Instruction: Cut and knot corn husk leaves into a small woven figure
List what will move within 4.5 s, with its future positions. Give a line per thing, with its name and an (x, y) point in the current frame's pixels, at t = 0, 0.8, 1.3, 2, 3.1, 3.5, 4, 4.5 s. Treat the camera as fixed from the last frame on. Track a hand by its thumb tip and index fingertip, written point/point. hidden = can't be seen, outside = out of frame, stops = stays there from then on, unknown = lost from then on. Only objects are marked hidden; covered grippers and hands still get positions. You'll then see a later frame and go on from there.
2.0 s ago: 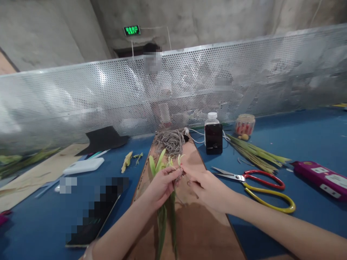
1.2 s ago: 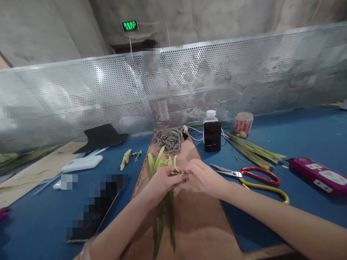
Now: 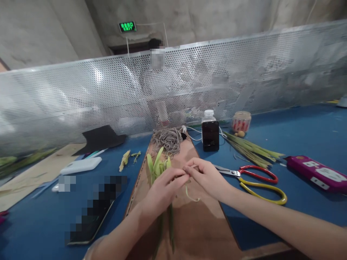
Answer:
small woven corn husk figure with grey cord: (187, 182) (192, 188) (194, 189) (197, 186) (181, 179) (185, 181) (194, 186) (193, 186)
left hand: (182, 181)/(190, 178) (183, 192)/(194, 186) (191, 191)/(198, 189) (192, 188)/(198, 187) (189, 179)/(187, 181) (194, 186)/(191, 183) (191, 185)/(197, 186) (193, 191)/(200, 187)
right hand: (184, 167)/(187, 174) (187, 179)/(191, 181) (190, 183)/(195, 181) (193, 182)/(197, 182) (194, 182)/(189, 187) (188, 170)/(196, 177) (188, 169)/(197, 175) (188, 170)/(198, 178)

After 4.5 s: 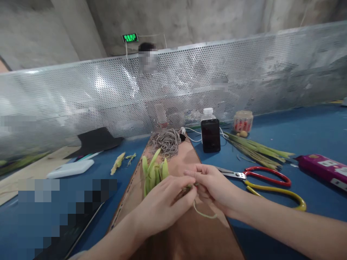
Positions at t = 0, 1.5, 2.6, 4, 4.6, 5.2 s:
small woven corn husk figure with grey cord: (191, 188) (185, 181) (174, 172) (172, 169) (171, 168) (173, 169)
left hand: (191, 194)/(200, 190) (193, 185)/(190, 183) (183, 171)/(180, 174) (179, 167)/(175, 167) (177, 166)/(173, 166) (178, 168)/(175, 169)
right hand: (185, 170)/(197, 180) (189, 175)/(193, 179) (185, 180)/(187, 186) (190, 178)/(186, 183) (186, 184)/(180, 189) (189, 178)/(182, 177)

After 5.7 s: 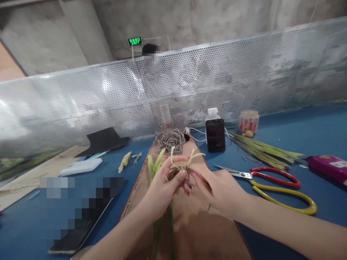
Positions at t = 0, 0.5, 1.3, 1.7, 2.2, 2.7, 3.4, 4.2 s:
small woven corn husk figure with grey cord: (182, 169) (182, 169) (184, 170) (184, 170) (182, 177) (183, 178) (179, 173) (180, 174)
left hand: (187, 170)/(187, 161) (188, 170)/(186, 168) (193, 175)/(190, 167) (193, 175)/(192, 161) (195, 189)/(198, 169) (199, 187)/(200, 173) (193, 175)/(192, 169) (191, 179)/(191, 168)
right hand: (197, 175)/(190, 172) (190, 167)/(189, 173) (192, 166)/(192, 174) (193, 165)/(195, 178) (189, 174)/(188, 181) (189, 177)/(199, 178) (194, 172)/(192, 178) (196, 178)/(192, 184)

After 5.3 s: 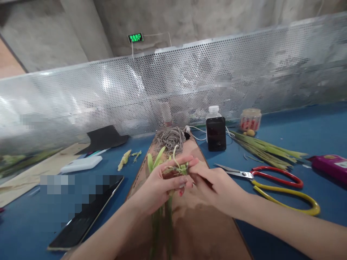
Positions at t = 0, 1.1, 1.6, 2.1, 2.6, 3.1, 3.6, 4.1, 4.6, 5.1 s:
small woven corn husk figure with grey cord: (182, 169) (188, 184) (188, 191) (188, 187) (187, 175) (189, 164) (189, 162) (186, 166) (184, 166) (188, 163)
left hand: (188, 179)/(190, 158) (194, 198)/(202, 179) (194, 205)/(203, 190) (193, 200)/(200, 180) (191, 183)/(184, 154) (181, 173)/(174, 151) (197, 177)/(199, 159) (193, 170)/(200, 163) (188, 169)/(192, 167) (192, 169)/(195, 172)
right hand: (195, 176)/(190, 182) (194, 165)/(192, 176) (195, 180)/(208, 199) (198, 183)/(209, 194) (194, 171)/(196, 183) (196, 159)/(197, 171) (197, 157)/(199, 170) (195, 163)/(197, 176) (193, 164)/(196, 177) (197, 157)/(194, 166)

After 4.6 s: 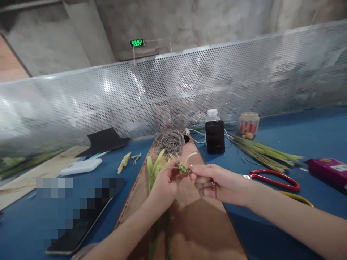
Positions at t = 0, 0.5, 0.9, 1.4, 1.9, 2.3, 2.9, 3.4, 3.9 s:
small woven corn husk figure with grey cord: (183, 169) (186, 166) (188, 163) (187, 165) (187, 166) (186, 170) (186, 169) (188, 168) (189, 168)
left hand: (187, 171)/(191, 170) (191, 172)/(194, 175) (189, 171)/(190, 172) (182, 176)/(188, 174) (180, 175)/(185, 176) (179, 177)/(183, 181) (181, 175)/(181, 179) (177, 176)/(179, 179) (182, 179)/(183, 182)
right hand: (192, 167)/(195, 180) (195, 159)/(192, 169) (196, 157)/(191, 167) (194, 160)/(191, 169) (192, 165)/(190, 173) (192, 165)/(192, 176) (193, 164)/(192, 175) (194, 168)/(194, 175) (192, 171)/(197, 181)

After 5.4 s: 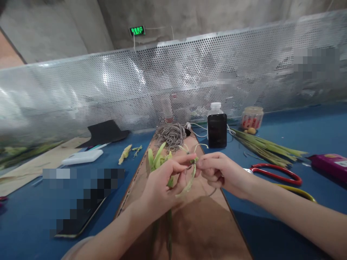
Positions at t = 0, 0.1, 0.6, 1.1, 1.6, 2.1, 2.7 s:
small woven corn husk figure with grey cord: (194, 162) (194, 162) (194, 160) (193, 161) (193, 164) (194, 163) (183, 160)
left hand: (186, 175)/(187, 175) (185, 175)/(186, 174) (182, 177)/(190, 177) (183, 174)/(189, 170) (188, 169)/(190, 167) (193, 169)/(190, 170) (182, 159)/(180, 160)
right hand: (197, 165)/(201, 174) (198, 164)/(200, 173) (198, 156)/(201, 166) (197, 159)/(197, 167) (199, 165)/(196, 167) (198, 172)/(200, 176) (200, 161)/(200, 168)

